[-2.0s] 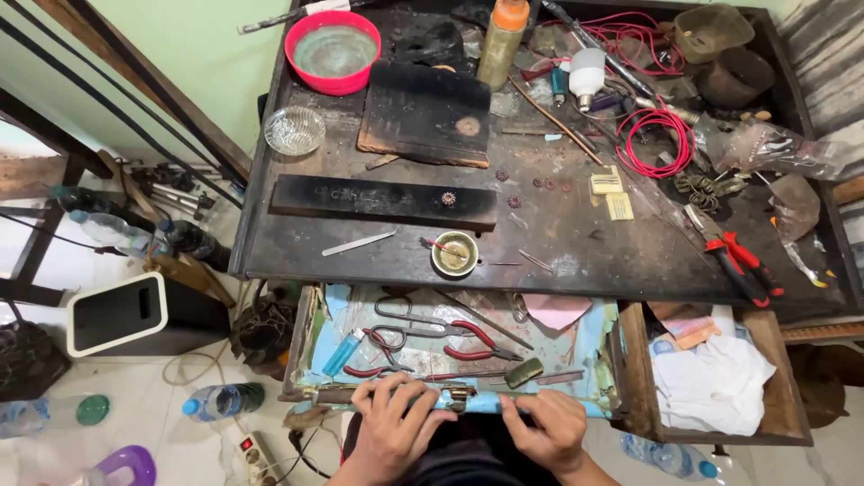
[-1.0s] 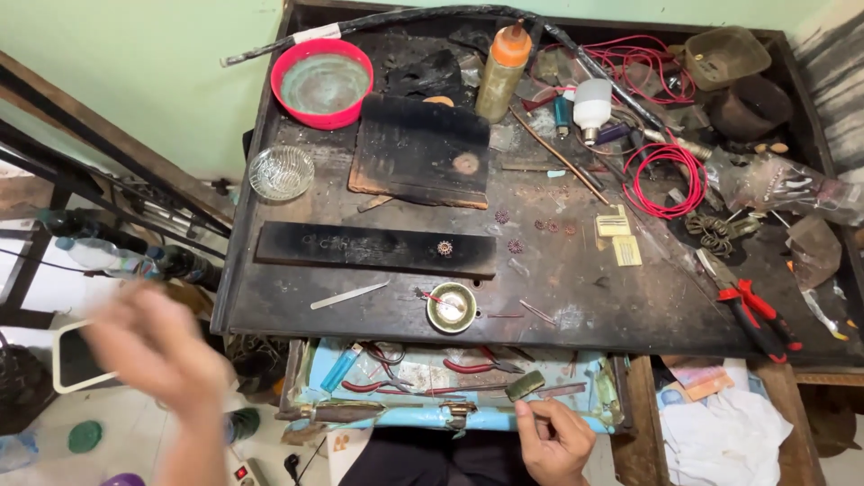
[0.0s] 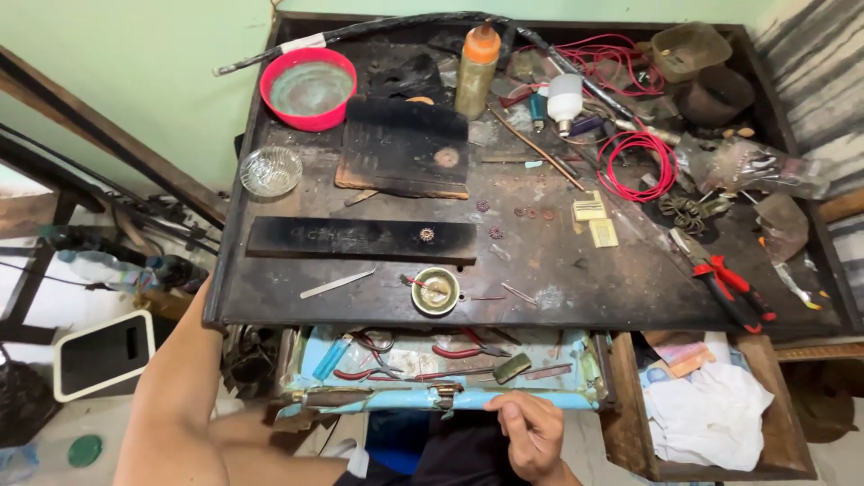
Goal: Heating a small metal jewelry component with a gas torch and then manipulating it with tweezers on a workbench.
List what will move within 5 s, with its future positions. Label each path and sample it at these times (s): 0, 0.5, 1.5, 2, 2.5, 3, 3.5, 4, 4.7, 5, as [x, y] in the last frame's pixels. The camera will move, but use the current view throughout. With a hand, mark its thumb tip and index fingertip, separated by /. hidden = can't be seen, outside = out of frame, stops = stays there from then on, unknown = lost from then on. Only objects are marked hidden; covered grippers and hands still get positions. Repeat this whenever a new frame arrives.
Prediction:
gas torch with bent nozzle: hidden [94, 298] [453, 368] [461, 379] [449, 379] [397, 365] [388, 365] [360, 341] [413, 357] [401, 363]
blue lighter: [332, 356] [332, 356] [351, 357] [439, 304] [437, 312] [348, 369] stops
left hand: [210, 217]/[221, 217] [100, 319]/[130, 338] [344, 362]/[352, 350] [428, 262]/[450, 308] [439, 286]/[446, 324] [400, 392]/[392, 371] [383, 393]/[384, 365] [356, 362]/[350, 338] [404, 386]/[410, 364] [395, 395]/[396, 370]
right hand: [509, 403]/[487, 408] [405, 420]/[390, 400] [442, 413]/[467, 355] [447, 435]/[472, 380] [433, 436]/[464, 376] [397, 432]/[416, 361] [484, 360]/[492, 302] [533, 305]/[539, 290] stops

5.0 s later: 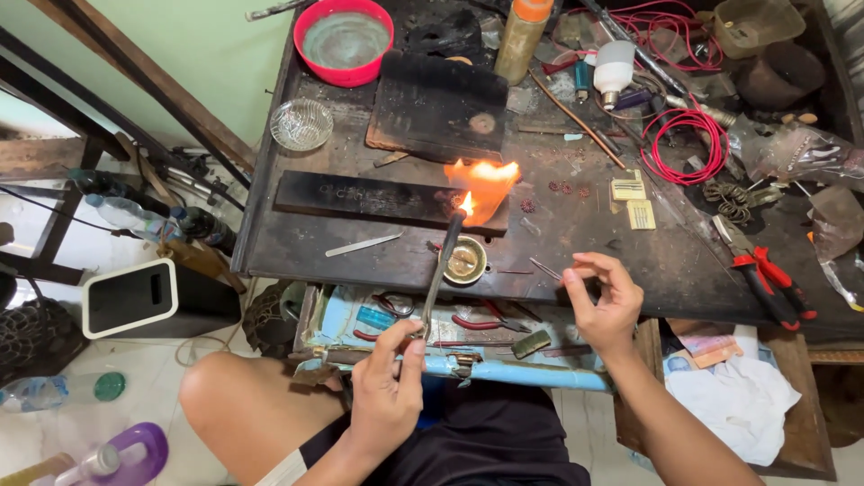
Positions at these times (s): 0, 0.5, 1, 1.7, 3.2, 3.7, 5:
gas torch with bent nozzle: [425, 319] [384, 303] [365, 282] [429, 293] [447, 325] [420, 323] [341, 253]
left hand: [418, 349]/[420, 325] [378, 326]/[373, 309] [358, 301]/[353, 283] [419, 324]/[426, 301] [435, 365]/[446, 341] [414, 355]/[417, 334] [330, 272]/[324, 244]
right hand: [569, 271]/[576, 259] [571, 269]/[577, 258] [577, 269]/[580, 258] [579, 269]/[579, 260] [580, 269]/[579, 261] [580, 270]/[580, 263] [591, 268]/[586, 257]

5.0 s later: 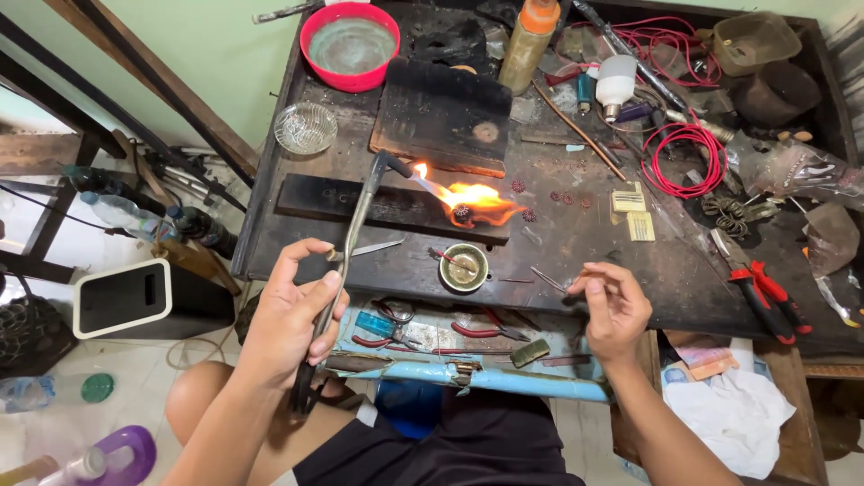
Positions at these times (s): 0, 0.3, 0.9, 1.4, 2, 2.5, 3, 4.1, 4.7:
gas torch with bent nozzle: [344, 257] [376, 265] [454, 314] [455, 330] [428, 326] [364, 302] [333, 270] [461, 328] [460, 343]
left hand: [333, 275]/[327, 247] [362, 287]/[364, 258] [437, 352]/[451, 326] [435, 370]/[453, 345] [416, 363]/[420, 342] [360, 335]/[351, 312] [322, 292]/[314, 265] [431, 373]/[459, 346] [433, 383]/[457, 363]

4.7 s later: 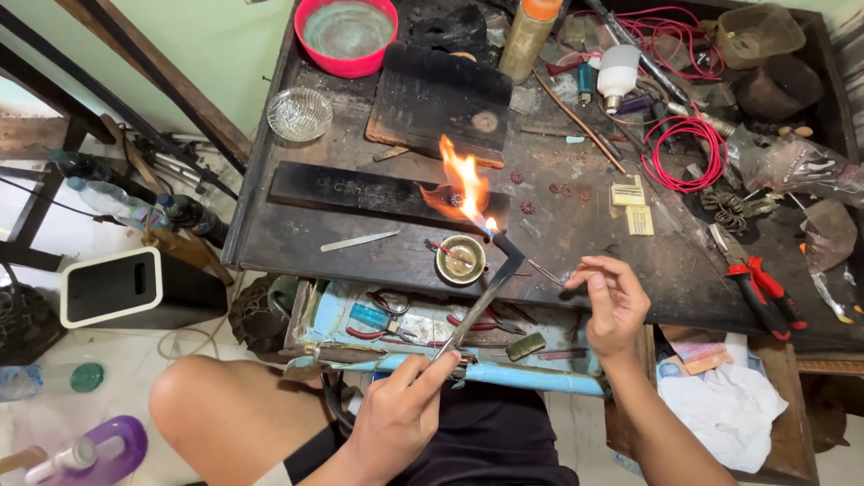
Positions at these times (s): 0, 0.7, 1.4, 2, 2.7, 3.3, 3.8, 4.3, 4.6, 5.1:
gas torch with bent nozzle: [456, 337] [427, 335] [349, 290] [365, 254] [453, 325] [434, 327] [367, 301] [336, 256] [378, 260] [457, 329]
left hand: [429, 377]/[453, 357] [415, 370]/[420, 350] [345, 319]/[337, 299] [351, 278]/[350, 250] [429, 367]/[452, 343] [419, 364]/[427, 343] [360, 330]/[353, 311] [324, 275]/[318, 248] [362, 285]/[364, 257] [428, 374]/[457, 349]

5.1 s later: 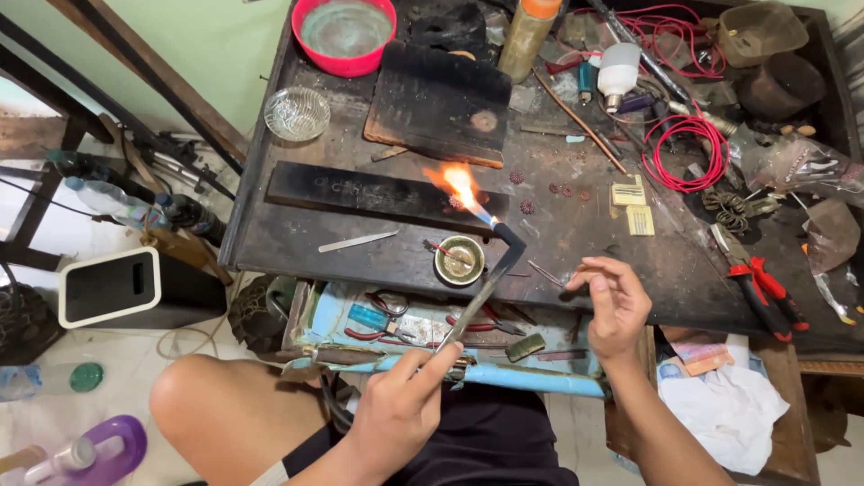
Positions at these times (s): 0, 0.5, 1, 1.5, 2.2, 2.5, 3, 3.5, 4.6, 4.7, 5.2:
gas torch with bent nozzle: [456, 329] [449, 337] [393, 317] [373, 307] [339, 274] [382, 271] [454, 327] [446, 326] [387, 302] [387, 301] [382, 291]
left hand: [427, 375]/[456, 349] [430, 374]/[446, 356] [386, 350]/[382, 328] [365, 337]/[358, 319] [329, 292]/[323, 267] [375, 295]/[371, 274] [426, 369]/[451, 344] [422, 366]/[445, 344] [381, 332]/[376, 313] [379, 328]/[375, 311] [375, 314]/[371, 297]

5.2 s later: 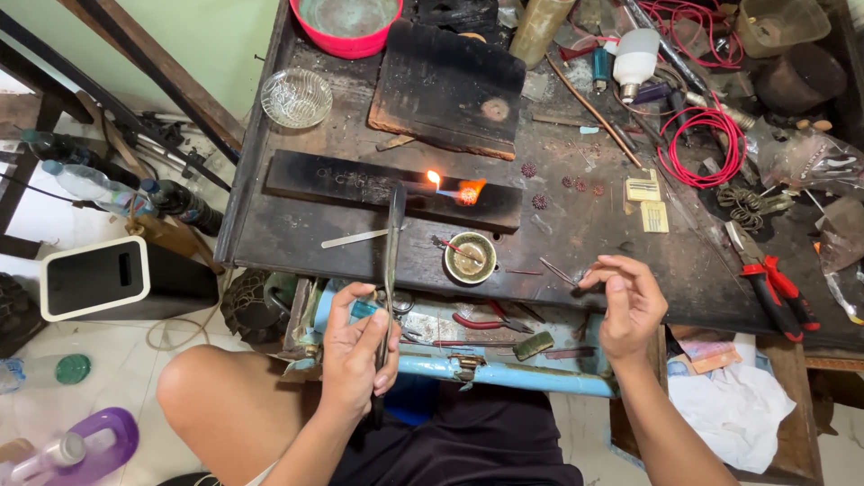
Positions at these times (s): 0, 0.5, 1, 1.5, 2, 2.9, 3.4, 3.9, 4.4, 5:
gas torch with bent nozzle: [387, 288] [386, 270] [457, 310] [455, 310] [407, 297] [388, 283] [388, 273] [439, 297] [454, 313] [405, 292]
left hand: [381, 312]/[376, 293] [379, 295]/[372, 275] [437, 348]/[458, 323] [434, 348]/[457, 324] [401, 329]/[396, 309] [381, 305]/[374, 286] [383, 295]/[376, 274] [428, 333]/[434, 312] [435, 351]/[456, 328] [397, 326]/[392, 305]

